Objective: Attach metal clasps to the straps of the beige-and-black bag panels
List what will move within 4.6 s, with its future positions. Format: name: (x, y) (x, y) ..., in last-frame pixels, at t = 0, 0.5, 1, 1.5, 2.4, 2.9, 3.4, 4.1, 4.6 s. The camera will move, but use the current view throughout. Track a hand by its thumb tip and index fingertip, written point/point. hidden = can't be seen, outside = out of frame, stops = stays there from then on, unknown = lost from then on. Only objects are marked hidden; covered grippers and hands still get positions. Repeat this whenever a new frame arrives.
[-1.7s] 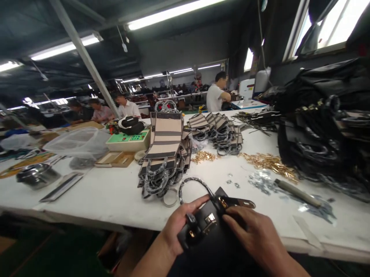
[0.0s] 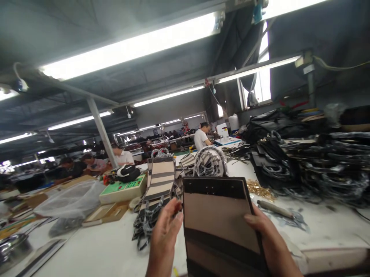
beige-and-black bag panel with handles: (220, 235) (213, 246) (210, 240) outside outside (203, 276) outside (202, 268) (199, 270)
left hand: (181, 213)/(178, 201) (183, 206)/(194, 199) (208, 202)/(206, 193) (237, 252)/(239, 244) (229, 251)/(230, 241) (236, 262)/(235, 246) (241, 272)/(232, 243) (232, 259)/(230, 239) (231, 260)/(228, 238)
right hand: (245, 210)/(231, 192) (242, 226)/(237, 208) (270, 241)/(259, 235) outside (243, 251)/(238, 242) (246, 258)/(235, 241) unknown

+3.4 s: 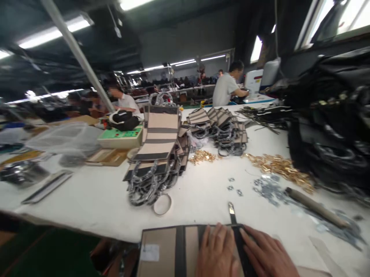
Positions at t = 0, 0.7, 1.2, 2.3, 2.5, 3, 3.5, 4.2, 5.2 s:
beige-and-black bag panel with handles: (194, 254) (194, 250) (191, 252) (196, 267) (194, 268) (195, 265) (194, 264) (195, 252) (194, 265)
left hand: (241, 264)/(237, 230) (235, 253)/(238, 231) (234, 253)/(236, 230) (242, 259)/(238, 231) (241, 259)/(237, 230) (241, 260)/(238, 231) (242, 260)/(238, 231) (238, 251)/(237, 227) (241, 259)/(237, 230)

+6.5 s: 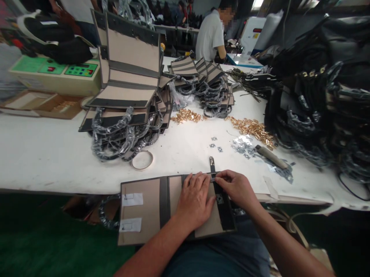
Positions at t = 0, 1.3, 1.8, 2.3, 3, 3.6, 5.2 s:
beige-and-black bag panel with handles: (175, 208) (175, 207) (175, 207) (176, 207) (182, 214) stops
olive-handled hand tool: (272, 157) (272, 157) (272, 157) (272, 157) (272, 157) (277, 150) (230, 170)
left hand: (214, 196)/(212, 177) (214, 196)/(213, 176) (214, 195)/(214, 178) (211, 184)/(210, 173) (212, 178)/(206, 180) stops
right hand: (216, 178)/(216, 179) (217, 177)/(218, 181) (218, 182)/(214, 181) (217, 180)/(215, 181) (229, 171)/(228, 167) (279, 150)/(277, 145) (227, 161)/(230, 174)

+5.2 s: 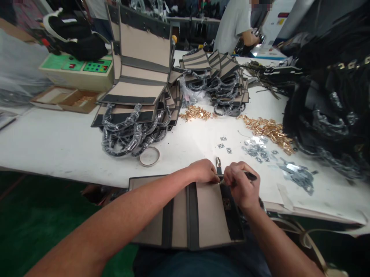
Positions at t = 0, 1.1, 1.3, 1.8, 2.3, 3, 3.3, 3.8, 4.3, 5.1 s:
beige-and-black bag panel with handles: (182, 213) (181, 213) (181, 213) (182, 209) (183, 209) (182, 206) (182, 207) (180, 207) (181, 205) (170, 232)
olive-handled hand tool: (239, 176) (241, 178) (242, 178) (244, 177) (250, 180) (254, 199) (242, 203) (230, 207) (247, 207) (308, 246)
left hand: (219, 183)/(211, 183) (219, 180)/(214, 179) (220, 207)/(219, 183) (215, 243)/(231, 210) (218, 244)/(232, 211) (218, 243)/(231, 210) (217, 242)/(232, 211) (214, 242)/(228, 212) (215, 245)/(228, 213) (126, 251)/(151, 190)

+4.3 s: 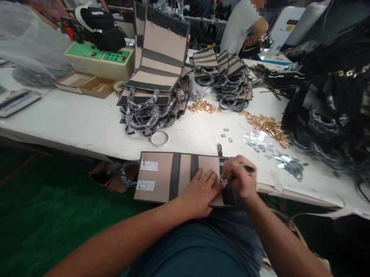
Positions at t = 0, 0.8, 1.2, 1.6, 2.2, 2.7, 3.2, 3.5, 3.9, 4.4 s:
beige-and-black bag panel with handles: (185, 178) (186, 167) (195, 181) (224, 189) (224, 154) (212, 144) (218, 139) (215, 140) (217, 145) (231, 149)
olive-handled hand tool: (239, 171) (281, 183) (325, 174) (273, 159) (250, 152) (241, 150) (256, 161) stops
left hand: (212, 209)/(224, 186) (165, 160)/(172, 144) (162, 166)/(175, 148) (176, 161)/(192, 140) (197, 113)/(224, 122) (188, 103)/(211, 112) (197, 100)/(217, 104) (196, 100)/(216, 104) (199, 100)/(223, 105) (205, 97)/(226, 101)
right hand: (234, 162)/(236, 173) (261, 166)/(249, 154) (268, 140)/(248, 156) (318, 131)/(284, 142) (270, 123)/(257, 133) (234, 147)/(235, 147) (222, 115)/(222, 103) (223, 106)/(217, 106) (227, 114)/(224, 105) (215, 116)/(213, 104)

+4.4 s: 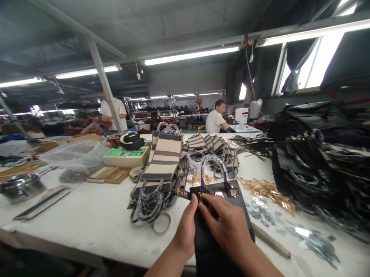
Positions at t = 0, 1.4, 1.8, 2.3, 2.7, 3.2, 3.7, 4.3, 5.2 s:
beige-and-black bag panel with handles: (221, 235) (216, 239) (219, 241) (224, 245) (221, 247) outside outside outside outside
olive-handled hand tool: (270, 241) (270, 241) (270, 241) (270, 241) (270, 241) (270, 241) (270, 241) (270, 241) (259, 219)
square metal clasp washer: hidden hidden hidden hidden hidden (209, 209) outside outside (219, 272)
left hand: (194, 193)/(210, 190) (186, 193)/(196, 186) (185, 196)/(200, 185) (185, 196)/(199, 181) (180, 201)/(192, 186) (181, 274)/(161, 207) outside outside outside
right hand: (204, 205)/(201, 196) (237, 229)/(233, 218) (230, 227)/(224, 213) (242, 222)/(248, 197) (221, 240)/(228, 206) (271, 264)/(238, 227) outside (230, 260)/(217, 239) (260, 225)/(255, 210)

